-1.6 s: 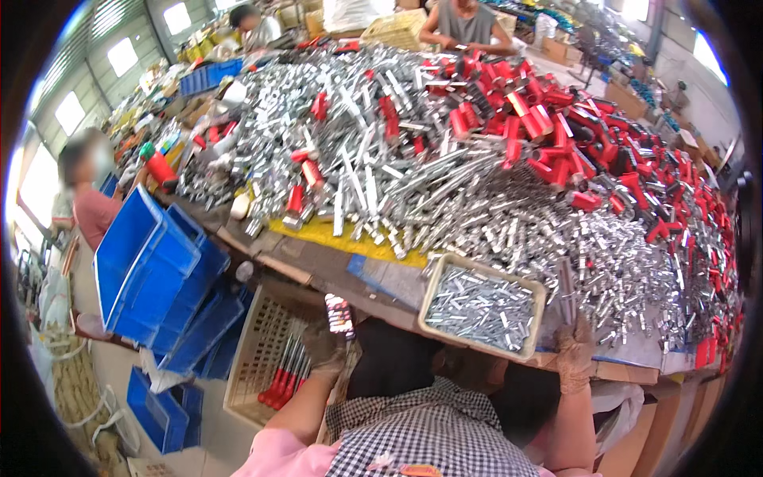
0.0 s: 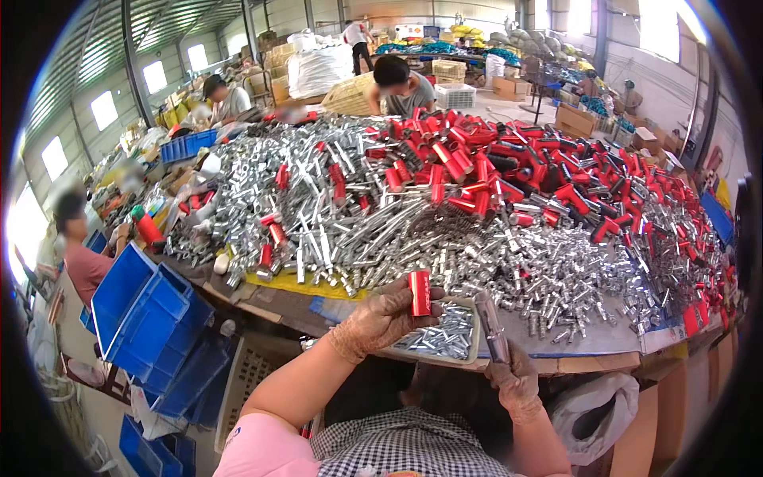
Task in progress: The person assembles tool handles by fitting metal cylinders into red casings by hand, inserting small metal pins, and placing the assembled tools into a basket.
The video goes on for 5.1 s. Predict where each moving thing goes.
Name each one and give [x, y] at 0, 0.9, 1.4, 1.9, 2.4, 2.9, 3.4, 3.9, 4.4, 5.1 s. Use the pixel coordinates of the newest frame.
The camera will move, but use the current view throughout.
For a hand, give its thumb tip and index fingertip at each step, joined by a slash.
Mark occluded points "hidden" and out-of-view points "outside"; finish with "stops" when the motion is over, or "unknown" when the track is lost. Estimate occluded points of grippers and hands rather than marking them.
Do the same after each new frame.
steel barrel tube: [491, 328] [413, 393] [397, 395] [357, 403] hidden hidden hidden hidden hidden hidden
red cylindrical sleeve: [420, 293] [387, 360] [373, 360] [351, 359] [324, 375] [324, 375] [319, 370] [320, 362] [306, 365] [380, 373]
left hand: [412, 286]/[431, 272] [391, 386]/[417, 366] [375, 371]/[399, 360] [353, 397]/[366, 383] [326, 379]/[320, 369] [320, 385]/[318, 372] [314, 382]/[310, 369] [315, 370]/[312, 357] [307, 373]/[307, 357] [383, 390]/[387, 367]
right hand: [501, 356]/[492, 343] [414, 406]/[409, 411] [395, 409]/[393, 408] [383, 422]/[374, 402] [528, 256]/[525, 246] [520, 262]/[520, 253] [513, 270]/[514, 260] [512, 276]/[512, 265] [515, 263]/[514, 253] [455, 265]/[453, 245]

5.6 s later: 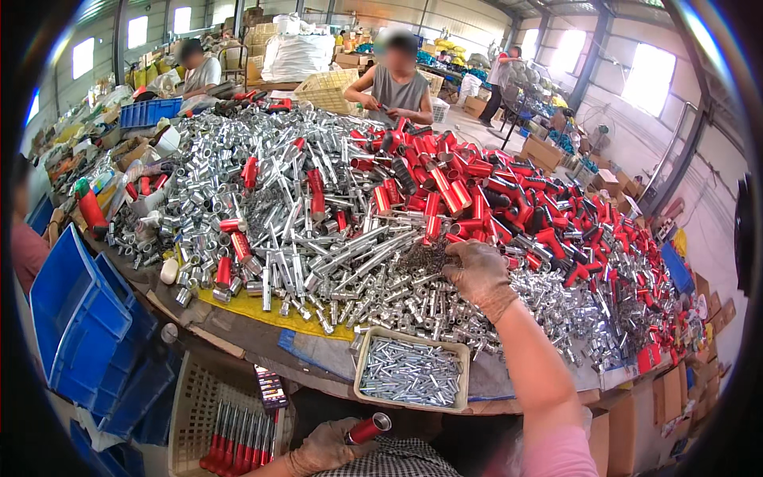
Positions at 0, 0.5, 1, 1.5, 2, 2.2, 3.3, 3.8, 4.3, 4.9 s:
red cylindrical sleeve: [368, 428] [369, 428] [353, 406] [402, 394] [400, 398] [395, 400] [416, 471] [415, 443] [421, 445] [415, 450]
red pistol-grip handle: hidden hidden hidden hidden hidden [515, 224] [478, 451] [472, 445] [464, 447] [455, 455]
left hand: [383, 448]/[372, 433] [380, 450]/[376, 431] [370, 427]/[359, 410] [408, 407]/[397, 392] [414, 413]/[399, 401] [404, 415]/[393, 399] outside/[388, 474] [385, 458]/[383, 435] [363, 435]/[360, 411] [284, 389]/[258, 367]
right hand: [447, 268]/[454, 251] [354, 260]/[365, 257] [406, 378]/[394, 363] [461, 362]/[444, 315] [491, 237]/[494, 228] [516, 238]/[523, 235] [463, 474]/[445, 472] [460, 450]/[443, 437] [459, 464]/[449, 436] [445, 471]/[441, 445]

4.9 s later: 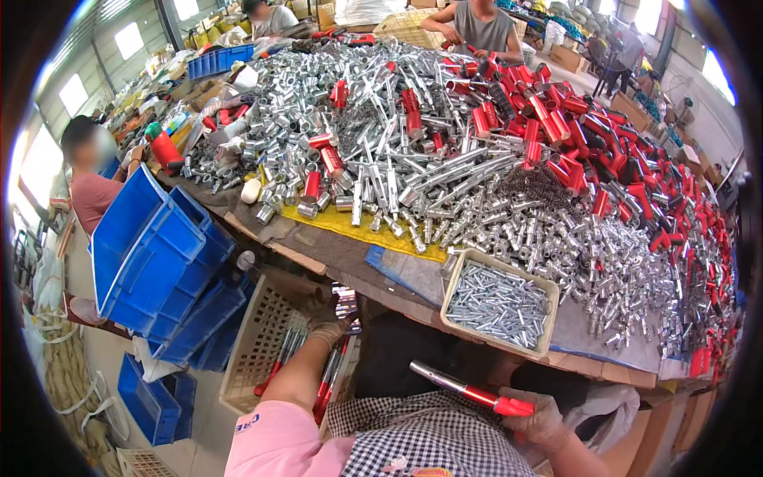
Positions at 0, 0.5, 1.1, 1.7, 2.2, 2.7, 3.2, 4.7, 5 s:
steel barrel tube: [436, 377] [428, 382] [422, 370] [416, 359] [396, 381] [403, 376] [403, 376] [406, 377] [384, 362]
red cylindrical sleeve: [479, 396] [475, 402] [475, 398] [468, 385] [447, 397] [448, 394] [448, 393] [449, 394] [435, 393]
red pistol-grip handle: [516, 409] [515, 418] [519, 407] [505, 409] [487, 407] [484, 404] [485, 401] [486, 403] [476, 416]
left hand: [357, 318]/[333, 295] [381, 348]/[373, 328] [452, 404]/[451, 388] [440, 376]/[440, 366] [428, 395]/[428, 386] [372, 337]/[352, 310] [364, 333]/[340, 308] [372, 344]/[355, 318] [333, 329]/[338, 328]
right hand: [502, 425]/[505, 395] [509, 426]/[501, 404] [519, 412]/[504, 392] [498, 404]/[487, 397] [480, 412]/[473, 392] [480, 414]/[468, 394] [481, 404]/[470, 394] [481, 409]/[471, 393] [467, 427]/[460, 392]

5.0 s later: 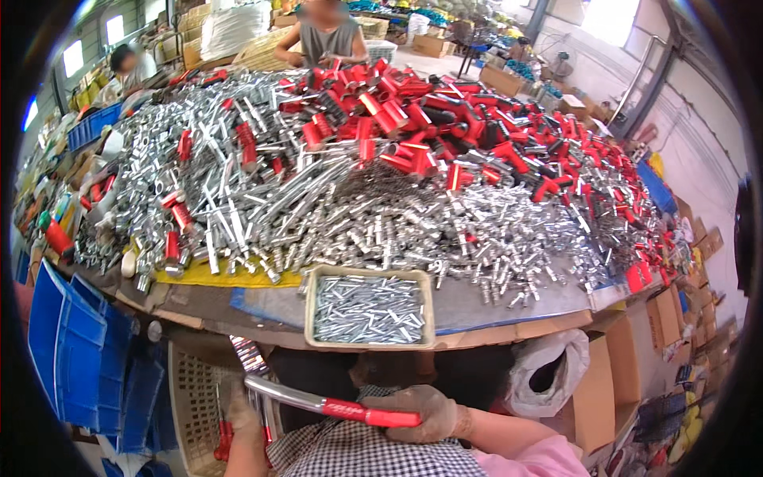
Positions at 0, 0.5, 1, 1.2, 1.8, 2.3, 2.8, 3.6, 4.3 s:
steel barrel tube: [284, 395] [328, 406] [358, 416] [377, 417] hidden hidden hidden hidden hidden
short steel fitting: hidden hidden hidden [417, 376] [427, 382] [434, 386] hidden hidden hidden
shiny steel nozzle sleeve: hidden hidden hidden hidden hidden hidden [455, 391] [394, 421] [393, 424]
left hand: [239, 375]/[247, 372] [317, 426]/[341, 402] [363, 428]/[379, 408] [384, 426]/[394, 416] [447, 415]/[449, 403] [444, 403]/[441, 390] [449, 418]/[440, 406] [410, 438]/[408, 413] [412, 437]/[407, 420]
right hand: [390, 433]/[369, 402] [433, 320]/[439, 287] [445, 291]/[448, 268] [432, 368]/[412, 347] [426, 418]/[407, 391] [566, 265]/[575, 244] [495, 396]/[472, 390] [417, 422]/[390, 386] [411, 434]/[387, 403]

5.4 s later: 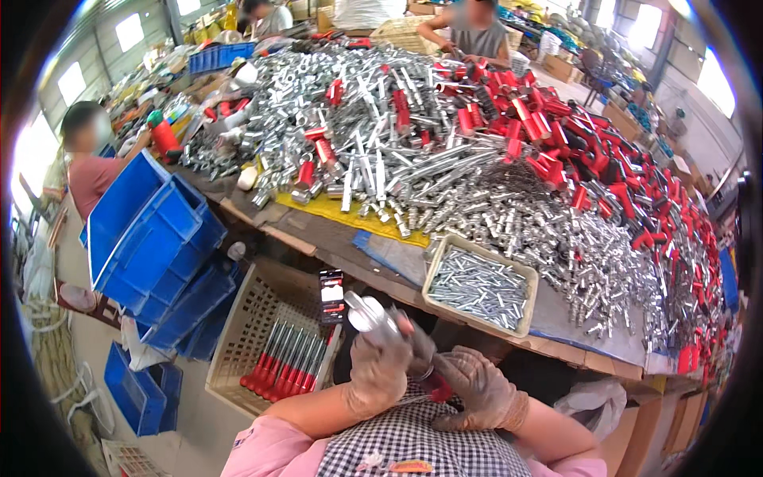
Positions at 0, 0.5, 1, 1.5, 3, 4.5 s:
steel barrel tube: [411, 355] [458, 362] hidden hidden hidden [325, 364]
red cylindrical sleeve: [434, 383] [490, 386] hidden hidden hidden [371, 370]
red pistol-grip handle: [445, 395] [519, 403] [486, 389] [475, 391] hidden [431, 387]
shiny steel nozzle sleeve: [367, 316] [433, 341] hidden hidden hidden [285, 355]
left hand: [401, 335]/[402, 329] [351, 319]/[331, 301] [350, 319]/[334, 301] [448, 377]/[451, 372] [440, 383]/[444, 376] [282, 355]/[281, 337]
right hand: [441, 421]/[447, 346] [510, 415]/[506, 383] [486, 390]/[483, 386] [477, 381]/[470, 378] [468, 339]/[472, 332] [430, 359]/[396, 373]

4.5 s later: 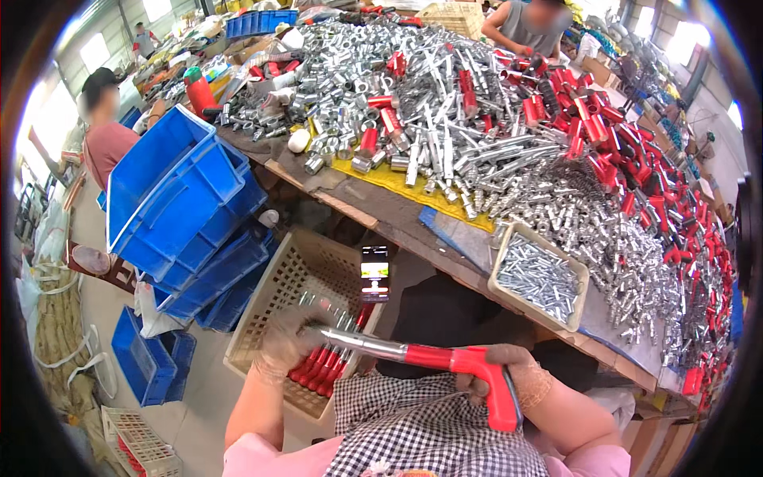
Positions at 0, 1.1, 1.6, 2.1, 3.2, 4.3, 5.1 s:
steel barrel tube: [412, 163] [412, 163] [412, 163] hidden [603, 309] [572, 305] [571, 304]
left hand: [330, 337]/[329, 316] [345, 348]/[344, 348] [332, 290]/[327, 286] [416, 182]/[399, 164] [462, 144]/[465, 133] [468, 145]/[465, 147] [448, 139]/[444, 132]
right hand: [491, 348]/[451, 361] [488, 347]/[482, 345] [475, 355]/[469, 349] [477, 370]/[469, 340] [601, 305]/[594, 301] [584, 304]/[580, 300] [580, 307]/[576, 302]

